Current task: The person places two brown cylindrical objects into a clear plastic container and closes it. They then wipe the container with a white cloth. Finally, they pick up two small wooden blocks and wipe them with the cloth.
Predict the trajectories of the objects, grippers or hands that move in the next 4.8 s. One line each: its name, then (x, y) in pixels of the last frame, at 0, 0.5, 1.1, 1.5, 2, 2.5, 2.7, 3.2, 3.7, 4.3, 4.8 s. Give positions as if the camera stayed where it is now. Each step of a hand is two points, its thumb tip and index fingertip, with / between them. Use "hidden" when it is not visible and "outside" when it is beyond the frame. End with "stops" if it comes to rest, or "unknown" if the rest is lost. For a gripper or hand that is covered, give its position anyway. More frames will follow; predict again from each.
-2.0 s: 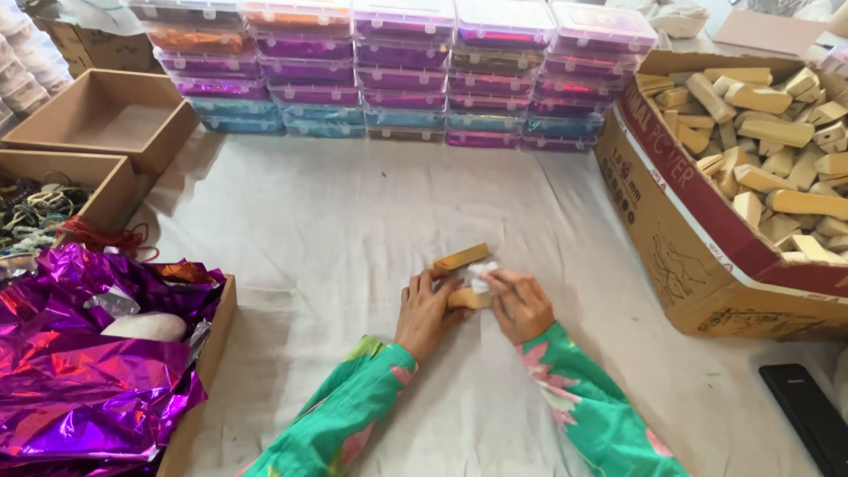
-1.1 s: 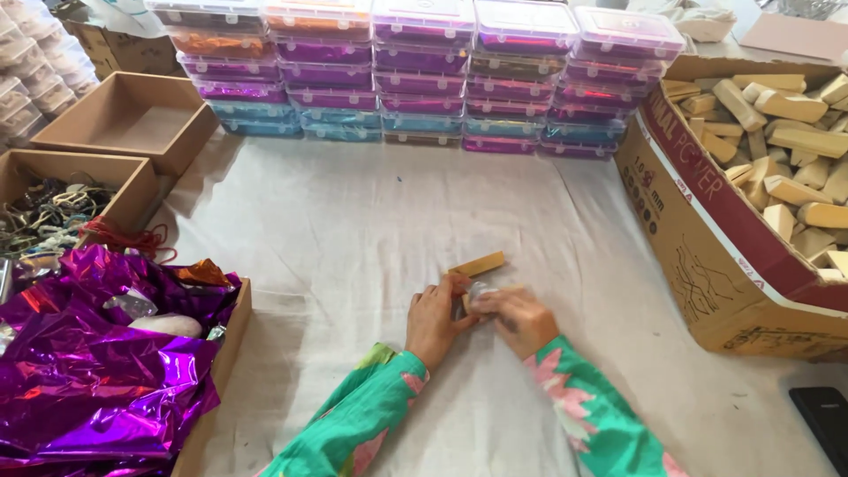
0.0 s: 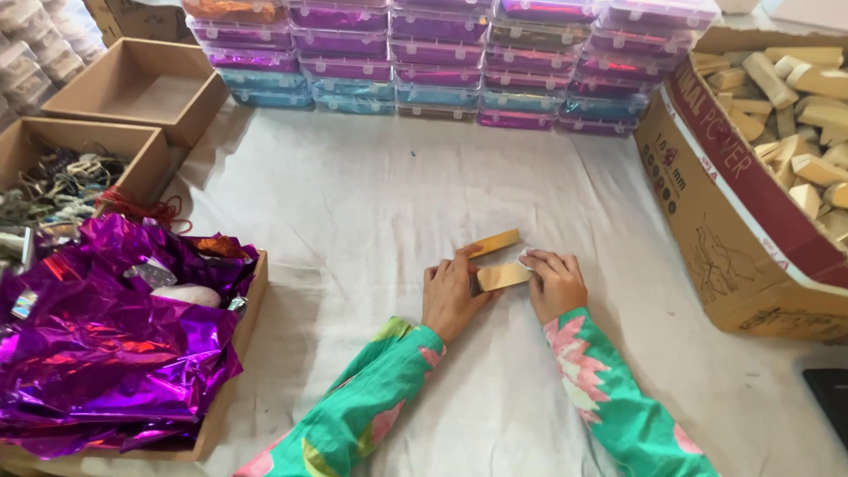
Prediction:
small white cloth: (527, 258) (523, 257) (485, 279) (481, 279) (501, 274) (524, 261) (494, 270) (490, 278) (489, 276) (512, 268) (518, 263)
right hand: (532, 278)/(521, 262) (525, 282)/(515, 263) (501, 303)/(492, 287) (497, 303)/(489, 288) (508, 294)/(498, 278) (518, 279)/(511, 270) (506, 290)/(499, 277) (510, 296)/(498, 280) (507, 297)/(496, 281) (514, 292)/(502, 277) (515, 286)/(505, 272)

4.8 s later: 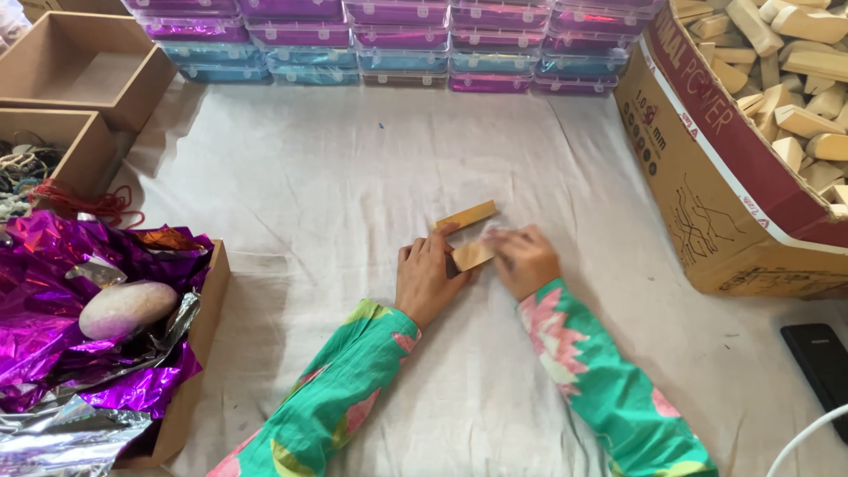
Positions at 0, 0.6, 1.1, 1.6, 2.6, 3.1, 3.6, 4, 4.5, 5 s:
small pale wooden block: (477, 253) (477, 255) (479, 252) (480, 250) (486, 245) (488, 245) (488, 245) (477, 253) (485, 242) (491, 242)
small white cloth: (493, 236) (494, 240) (479, 246) (474, 246) (464, 254) (464, 255) (461, 250) (479, 243) (469, 240) (467, 241)
right hand: (491, 260)/(480, 246) (500, 262)/(485, 243) (492, 265)/(478, 251) (487, 270)/(474, 252) (482, 273)/(469, 256) (475, 280)/(463, 263) (477, 275)/(467, 259) (490, 265)/(479, 245) (493, 266)/(473, 246) (487, 267)/(470, 253)

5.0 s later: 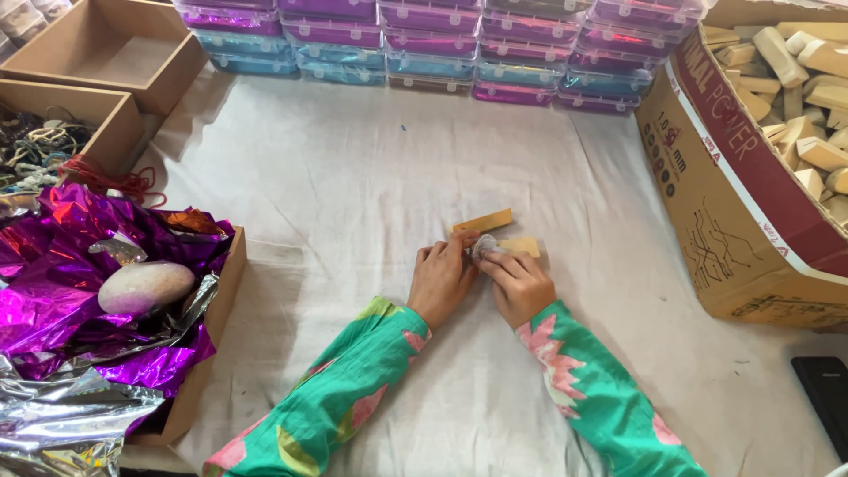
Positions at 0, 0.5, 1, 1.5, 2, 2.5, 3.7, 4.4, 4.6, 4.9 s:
small white cloth: (485, 246) (484, 245) (495, 239) (508, 236) (511, 237) (489, 244) (493, 244) (497, 242) (512, 235) (504, 240)
right hand: (503, 273)/(487, 258) (503, 271)/(486, 258) (508, 267)/(493, 251) (518, 264)/(503, 247) (518, 264)/(503, 247) (505, 271)/(488, 257) (506, 269)/(490, 251) (506, 271)/(489, 254) (521, 261)/(505, 243) (510, 268)/(497, 250)

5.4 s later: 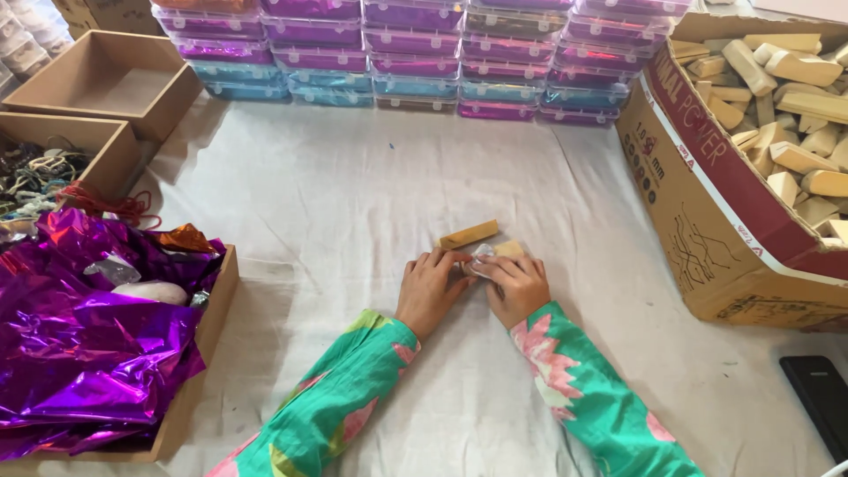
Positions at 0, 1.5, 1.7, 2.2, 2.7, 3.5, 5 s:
small white cloth: (481, 257) (507, 250) (471, 264) (472, 260) (472, 259) (496, 252) (475, 255)
right hand: (490, 282)/(475, 267) (514, 275)/(498, 256) (489, 290)/(472, 272) (490, 286)/(472, 270) (489, 285)/(473, 268) (506, 279)/(490, 259) (492, 284)/(478, 267)

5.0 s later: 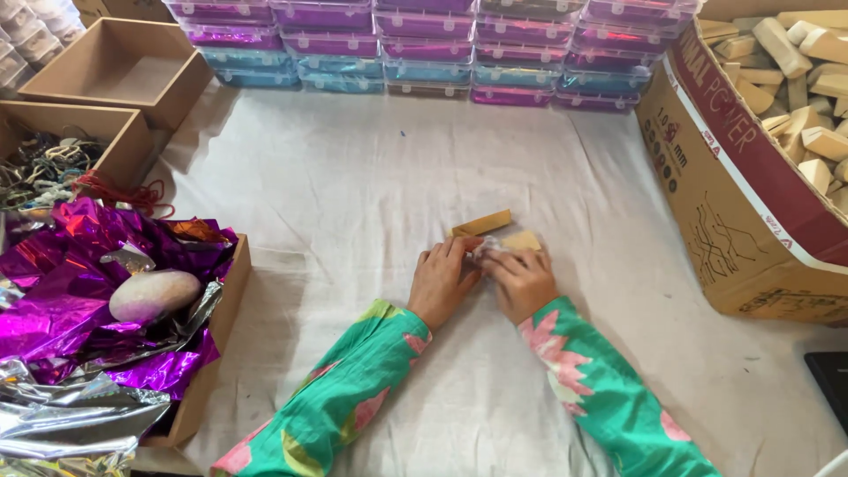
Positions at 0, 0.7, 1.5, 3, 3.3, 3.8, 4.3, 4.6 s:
small pale wooden block: (509, 246) (496, 254) (510, 250) (503, 254) (495, 258) stops
small white cloth: (488, 246) (520, 236) (489, 248) (489, 248) (505, 245) (504, 245) (516, 242) (509, 241)
right hand: (504, 275)/(490, 258) (524, 263)/(508, 244) (501, 276)/(486, 258) (506, 275)/(488, 256) (516, 269)/(498, 249) (517, 270)/(499, 251) (526, 264)/(510, 249) (516, 269)/(498, 253)

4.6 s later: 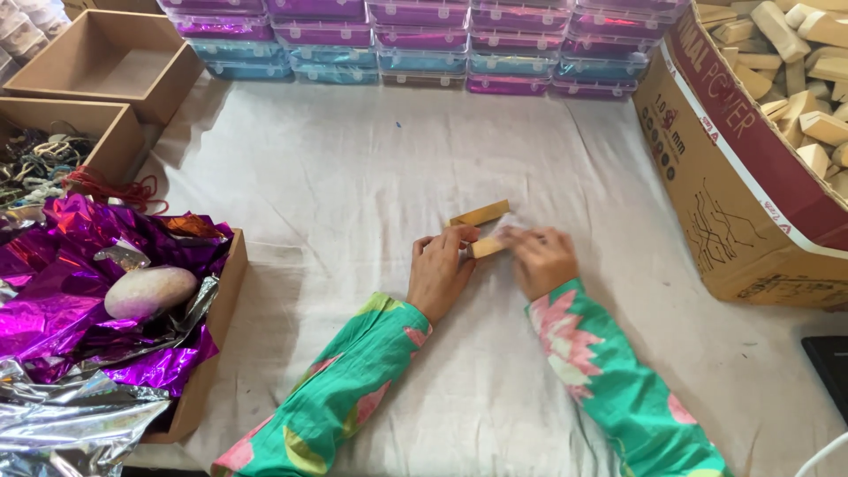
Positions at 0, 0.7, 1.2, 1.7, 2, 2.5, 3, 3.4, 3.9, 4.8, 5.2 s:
small white cloth: (509, 228) (513, 228) (511, 229) (510, 231) (517, 225) (522, 231) (522, 233) (519, 232) (532, 224) (494, 235) (482, 242)
right hand: (515, 256)/(497, 240) (522, 254)/(504, 236) (524, 256)/(505, 237) (521, 258)/(504, 240) (525, 254)/(507, 237) (526, 255)/(511, 239) (526, 256)/(511, 242) (522, 258)/(507, 241) (537, 250)/(520, 229) (508, 263)/(491, 248) (500, 270)/(481, 254)

